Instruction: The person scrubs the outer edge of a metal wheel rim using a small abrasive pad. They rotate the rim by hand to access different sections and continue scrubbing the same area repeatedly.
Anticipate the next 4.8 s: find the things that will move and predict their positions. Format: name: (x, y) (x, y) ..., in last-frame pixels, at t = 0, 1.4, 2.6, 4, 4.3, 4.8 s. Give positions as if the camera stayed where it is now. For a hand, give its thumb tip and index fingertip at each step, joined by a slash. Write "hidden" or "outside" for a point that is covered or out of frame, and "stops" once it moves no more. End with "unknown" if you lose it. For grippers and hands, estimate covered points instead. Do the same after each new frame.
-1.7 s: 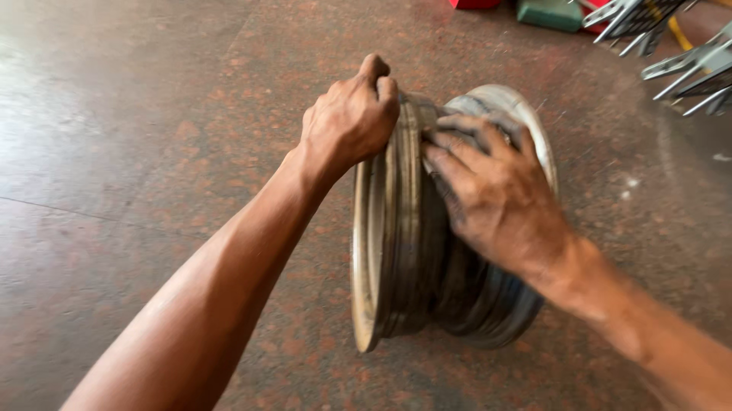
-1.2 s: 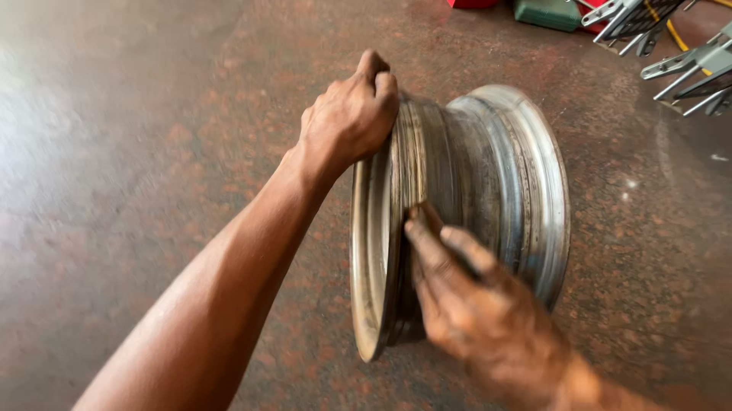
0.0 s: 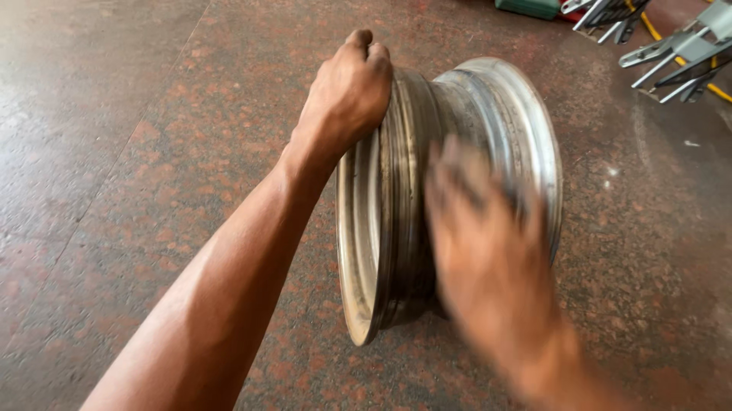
small folded abrasive pad: (455, 158) (442, 202) (418, 76) (420, 82) (431, 136) (425, 176)
left hand: (373, 44)/(358, 32) (370, 57)/(360, 41) (361, 62)/(360, 51) (372, 59)/(366, 52) (367, 56)/(364, 48) (364, 45)/(360, 43)
right hand: (451, 214)/(435, 187) (426, 218)/(433, 216) (404, 77)/(426, 88) (421, 105)/(422, 101) (423, 143)/(438, 152) (412, 166)/(420, 182)

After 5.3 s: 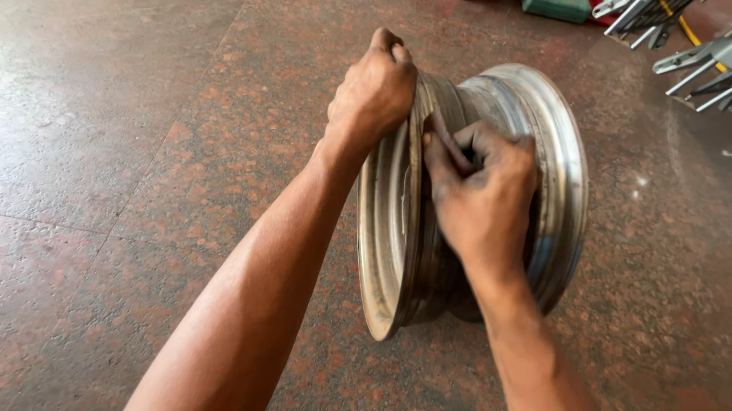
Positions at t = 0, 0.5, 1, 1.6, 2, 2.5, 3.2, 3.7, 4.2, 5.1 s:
metal wheel rim: (471, 199) (471, 206) (474, 204) (476, 208) (489, 242) (499, 216) (473, 214) (478, 210) (471, 202) (456, 242)
small folded abrasive pad: (447, 142) (450, 209) (456, 178) (520, 87) (510, 137) (507, 123) (429, 217) (426, 142) (423, 80) hidden
left hand: (395, 50)/(391, 49) (395, 51)/(393, 51) (395, 53)/(393, 49) (412, 206)/(402, 144) (442, 273)/(447, 230) (461, 267)/(486, 246) (405, 120)/(391, 79) (410, 118)/(394, 74) (414, 251)/(377, 186) (391, 127)/(377, 76)
right hand: (434, 151)/(440, 170) (433, 188)/(436, 214) (438, 178)/(449, 192) (521, 85)/(513, 108) (513, 133)/(513, 126) (504, 124)/(507, 111) (442, 248)/(440, 214) (452, 154)/(443, 109) (438, 92)/(429, 83) (450, 247)/(427, 209)

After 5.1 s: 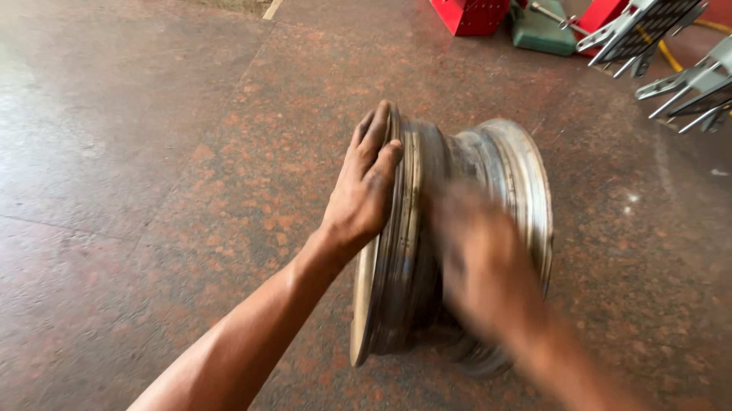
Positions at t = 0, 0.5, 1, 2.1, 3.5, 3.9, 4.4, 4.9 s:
metal wheel rim: (453, 240) (454, 225) (457, 233) (461, 247) (462, 239) (460, 232) (461, 237) (457, 238)
small folded abrasive pad: hidden hidden (422, 221) (427, 141) (437, 178) (423, 268) (432, 238) (433, 226)
left hand: (394, 139)/(384, 98) (392, 135)/(394, 101) (395, 137)/(396, 105) (393, 142)/(395, 126) (394, 126)/(387, 107) (392, 108)/(384, 94) (393, 113)/(387, 100) (393, 124)/(388, 103)
right hand: (450, 245)/(427, 211) (435, 252)/(421, 243) (426, 273)/(415, 227) (423, 158)/(433, 161) (425, 184)/(431, 180) (421, 280)/(428, 262) (424, 235)/(430, 225) (426, 220)/(429, 212)

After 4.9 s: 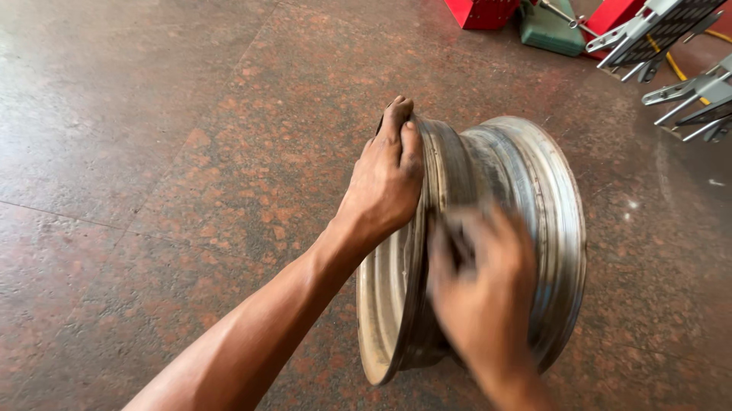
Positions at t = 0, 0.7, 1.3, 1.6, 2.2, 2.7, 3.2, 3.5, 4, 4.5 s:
metal wheel rim: (471, 247) (477, 246) (485, 238) (486, 241) (485, 236) (477, 234) (476, 233) (471, 236) stops
small folded abrasive pad: (451, 235) (456, 244) (475, 150) (466, 128) (477, 244) (473, 275) (447, 232) (433, 235) (441, 204) hidden
left hand: (410, 124)/(404, 100) (413, 121)/(409, 100) (408, 114)/(405, 99) (418, 114)/(416, 95) (416, 101)/(407, 94) (416, 108)/(408, 94) (412, 99)/(407, 86) (404, 104)/(406, 90) (401, 116)/(400, 96) (404, 100)/(406, 85)
right hand: (442, 229)/(446, 220) (442, 239)/(444, 235) (462, 155)/(468, 152) (455, 130)/(465, 125) (471, 227)/(476, 215) (459, 257)/(465, 244) (437, 221)/(446, 202) (437, 231)/(439, 218) (441, 216)/(442, 175) (450, 205)/(445, 169)

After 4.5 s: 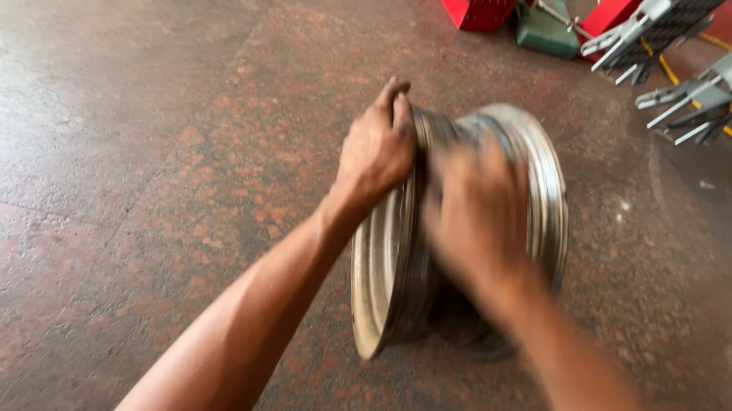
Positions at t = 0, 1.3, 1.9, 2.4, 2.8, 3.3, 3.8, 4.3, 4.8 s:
metal wheel rim: (460, 232) (459, 230) (467, 228) (470, 231) (469, 231) (461, 224) (471, 222) stops
small folded abrasive pad: hidden (434, 129) (498, 178) (472, 200) (471, 218) (469, 241) (462, 177) (480, 228) (462, 188)
left hand: (399, 95)/(401, 81) (403, 89)/(402, 80) (421, 208)/(400, 192) (455, 216)/(424, 212) (424, 125)/(401, 96) (403, 118)/(385, 84) (404, 130)/(402, 101) (406, 133)/(402, 116) (401, 129)/(397, 116)
right hand: (443, 201)/(438, 164) (436, 140)/(441, 137) (511, 182)/(502, 165) (462, 209)/(467, 178) (457, 225)/(456, 214) (448, 228)/(448, 221) (442, 167)/(438, 164) (461, 208)/(462, 209) (448, 187)/(446, 195)

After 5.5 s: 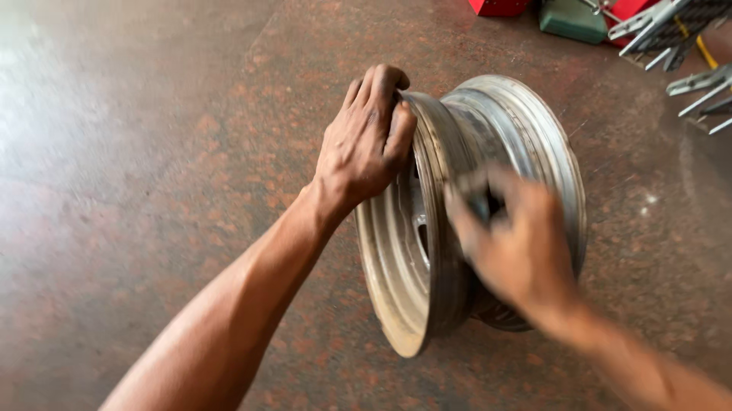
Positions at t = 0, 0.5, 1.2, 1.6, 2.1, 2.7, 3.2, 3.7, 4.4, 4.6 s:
metal wheel rim: (469, 212) (462, 215) (462, 229) (467, 230) (464, 237) (470, 231) (470, 236) (479, 235) stops
small folded abrasive pad: (475, 203) (462, 197) (449, 172) (455, 175) (462, 216) (471, 221) (470, 160) (460, 204) (452, 204) (440, 174)
left hand: (400, 107)/(399, 86) (392, 114)/(383, 82) (398, 106)/(391, 107) (393, 107)/(387, 108) (392, 107)/(384, 111) (403, 114)/(392, 120) (407, 130)/(397, 130) (407, 107)/(392, 122) (400, 111)/(382, 131) (399, 97)/(384, 111)
right hand: (453, 199)/(454, 203) (445, 197)/(445, 196) (441, 176)/(443, 186) (433, 176)/(437, 177) (437, 206)/(439, 211) (449, 205)/(450, 207) (456, 169)/(463, 176) (440, 197)/(438, 208) (435, 200)/(436, 202) (427, 171)/(423, 162)

